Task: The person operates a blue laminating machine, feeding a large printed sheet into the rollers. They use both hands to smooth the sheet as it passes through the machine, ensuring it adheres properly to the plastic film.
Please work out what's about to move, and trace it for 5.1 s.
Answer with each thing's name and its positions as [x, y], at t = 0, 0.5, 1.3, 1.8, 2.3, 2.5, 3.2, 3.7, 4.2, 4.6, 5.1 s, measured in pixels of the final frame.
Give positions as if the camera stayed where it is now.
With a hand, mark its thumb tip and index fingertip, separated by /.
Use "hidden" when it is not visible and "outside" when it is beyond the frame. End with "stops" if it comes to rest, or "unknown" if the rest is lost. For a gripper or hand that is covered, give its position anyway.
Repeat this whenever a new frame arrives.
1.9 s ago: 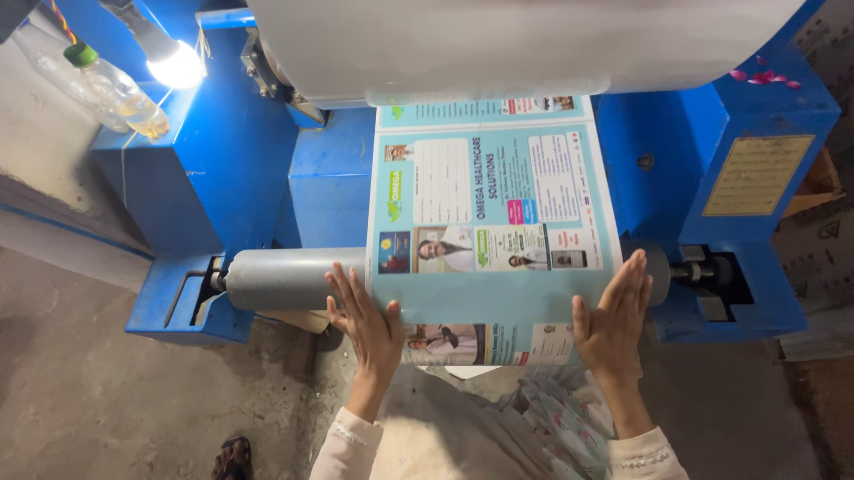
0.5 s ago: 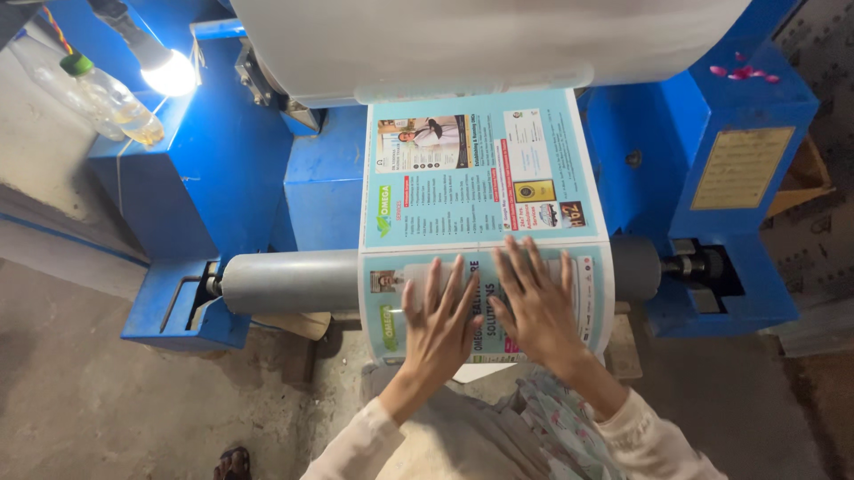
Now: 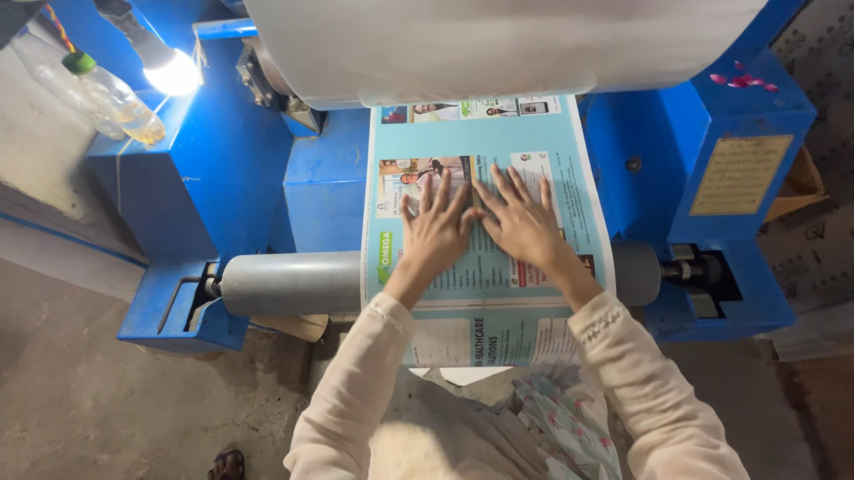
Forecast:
left hand: [473, 210]/[464, 181] [471, 195]/[461, 165] [442, 182]/[429, 154] [441, 174]/[420, 145] [468, 197]/[438, 165] [478, 197]/[444, 165] [479, 270]/[445, 225] [490, 324]/[446, 280] [468, 213]/[439, 181] [445, 237]/[407, 205] [444, 288]/[412, 251]
right hand: [477, 216]/[477, 181] [479, 204]/[482, 165] [492, 188]/[500, 155] [488, 239]/[502, 200] [490, 303]/[504, 263] [488, 341]/[509, 297] [472, 253]/[473, 214] [517, 224]/[533, 187] [526, 276]/[545, 237] [486, 313]/[491, 271] [518, 214]/[531, 177]

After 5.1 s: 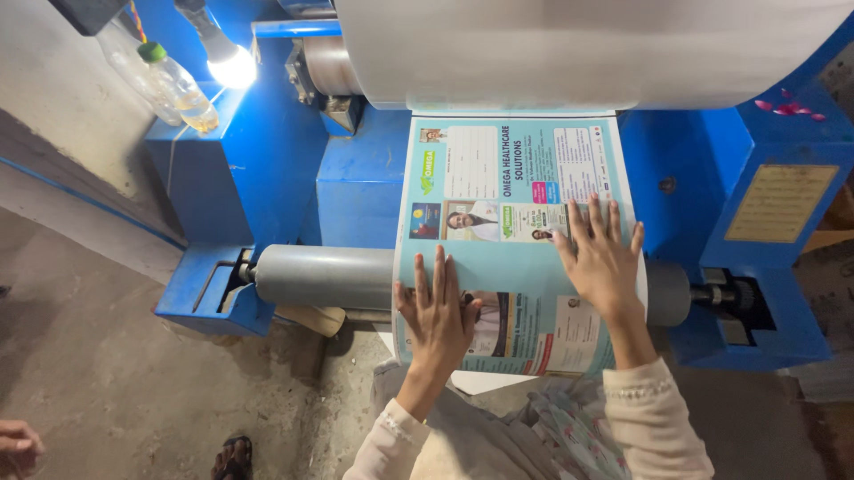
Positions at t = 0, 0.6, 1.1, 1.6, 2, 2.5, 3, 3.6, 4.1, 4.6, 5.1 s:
left hand: [476, 299]/[448, 261] [516, 280]/[482, 234] [507, 293]/[472, 254] [506, 353]/[470, 308] [504, 383]/[470, 344] [517, 281]/[509, 243] [432, 224]/[401, 193] [507, 221]/[504, 191] [417, 232]/[384, 212] [413, 288]/[377, 261] [408, 337]/[389, 307]
right hand: [555, 234]/[571, 198] [558, 308]/[576, 272] [558, 363]/[582, 329] [470, 293]/[480, 245] [572, 277]/[598, 240] [516, 284]/[525, 244] [581, 237]/[610, 202] [514, 229]/[517, 196] [611, 253]/[656, 223] [623, 313]/[675, 285] [616, 359]/[667, 330]

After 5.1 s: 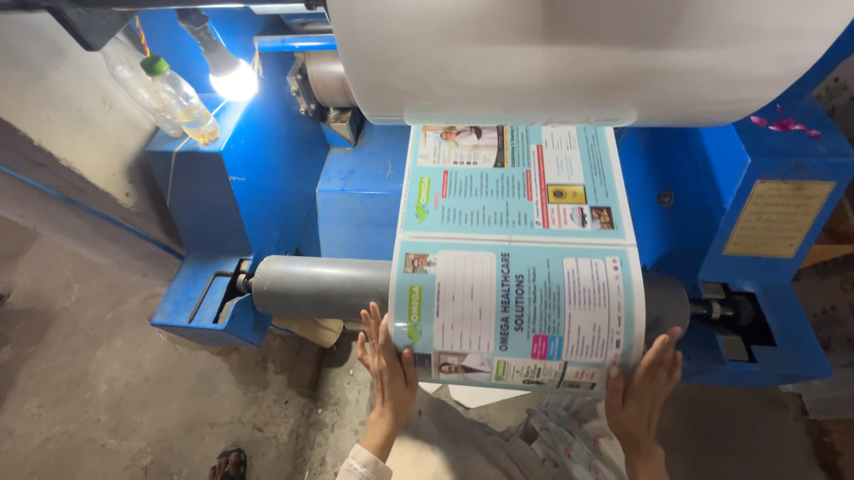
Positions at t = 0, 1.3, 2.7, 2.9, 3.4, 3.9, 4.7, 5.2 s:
left hand: [404, 343]/[385, 313] [510, 277]/[453, 230] [514, 387]/[473, 346] [509, 408]/[472, 368] [485, 341]/[455, 299] [498, 265]/[458, 233] [498, 305]/[456, 271] [500, 364]/[460, 330]
right hand: [615, 365]/[666, 335] [518, 364]/[558, 333] [482, 296]/[521, 250] [485, 319]/[520, 277] [490, 377]/[512, 339] [504, 261]/[538, 221] [508, 302]/[542, 266] [506, 377]/[528, 347]

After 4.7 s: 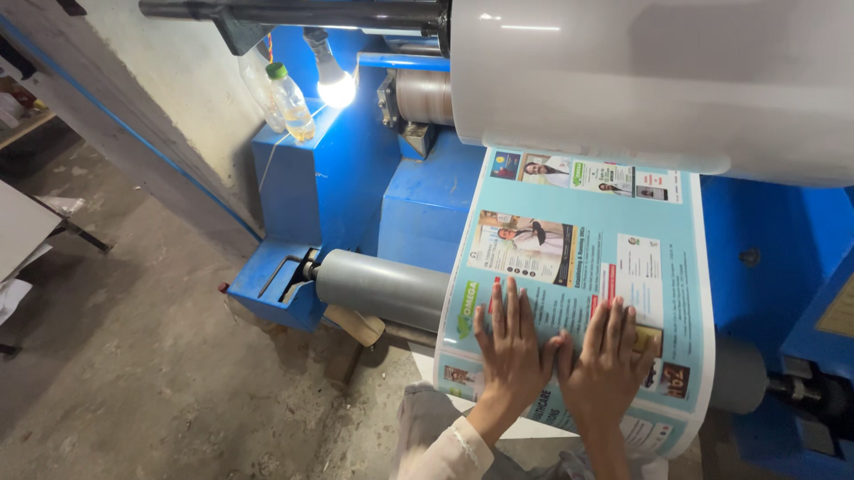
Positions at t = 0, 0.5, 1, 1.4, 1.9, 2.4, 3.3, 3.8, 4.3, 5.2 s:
left hand: [554, 334]/[517, 293] [545, 394]/[509, 352] [536, 428]/[504, 389] [562, 323]/[508, 282] [556, 335]/[508, 294] [540, 395]/[496, 352] [550, 387]/[516, 342] [555, 269]/[524, 233] [548, 325]/[515, 284] [553, 306]/[535, 272]
right hand: [565, 333]/[605, 303] [547, 410]/[576, 384] [532, 437]/[559, 411] [568, 325]/[616, 292] [562, 338]/[607, 313] [546, 394]/[592, 371] [556, 391]/[603, 364] [565, 277]/[596, 245] [557, 327]/[592, 300] [570, 315]/[594, 281]

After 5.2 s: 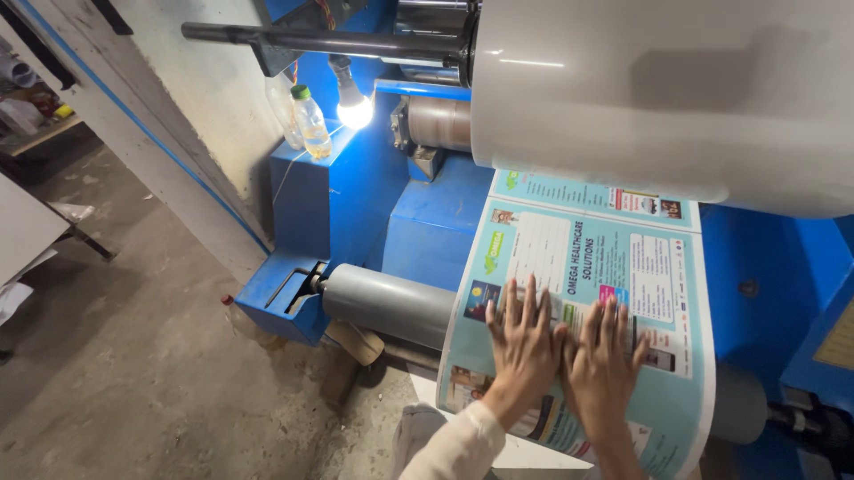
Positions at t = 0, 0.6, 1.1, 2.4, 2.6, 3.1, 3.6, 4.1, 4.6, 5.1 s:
long turquoise printed laminated sheet: [584, 317] [579, 314] [592, 298] [592, 311] [584, 312] [591, 330] [588, 287] [587, 283] [585, 300] [585, 304]
left hand: [560, 325]/[542, 291] [558, 319]/[543, 284] [566, 288]/[554, 255] [569, 297]/[556, 265] [570, 292]/[562, 258] [570, 353]/[561, 315] [563, 359]/[555, 316] [574, 305]/[562, 264] [567, 285]/[552, 253] [558, 341]/[543, 302]
right hand: [576, 334]/[600, 302] [567, 324]/[591, 292] [577, 292]/[590, 260] [587, 306]/[610, 274] [576, 300]/[592, 268] outside outside [578, 327]/[604, 293] [576, 299]/[609, 269] [572, 294]/[608, 268]

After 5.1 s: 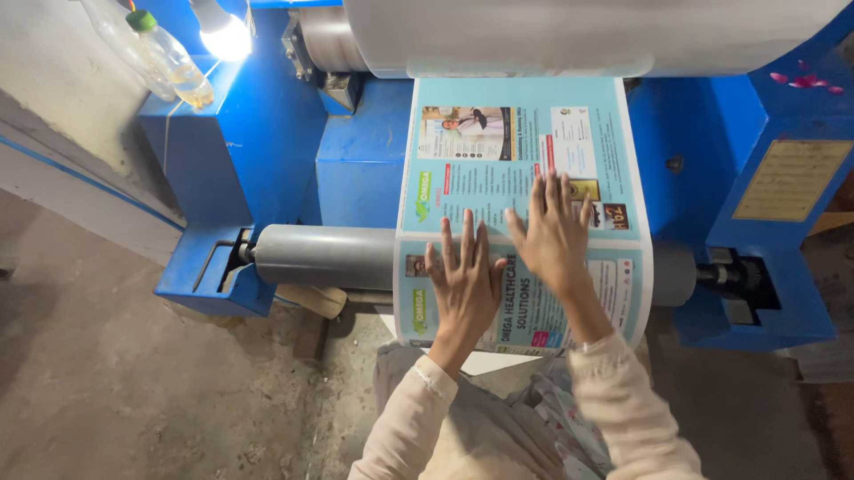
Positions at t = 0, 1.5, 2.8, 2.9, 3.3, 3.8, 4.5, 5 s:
left hand: [501, 260]/[479, 224] [503, 205]/[461, 178] [446, 197]/[427, 169] [459, 201]/[439, 172] [563, 405]/[605, 354] [571, 373]/[559, 344] [625, 359]/[625, 288] [529, 231]/[520, 200]
right hand: [508, 208]/[540, 173] [510, 211]/[555, 175] [578, 199]/[602, 164] [571, 211]/[596, 172] [480, 253]/[492, 208] [461, 254]/[479, 202] [468, 254]/[489, 207] [529, 223]/[533, 186]

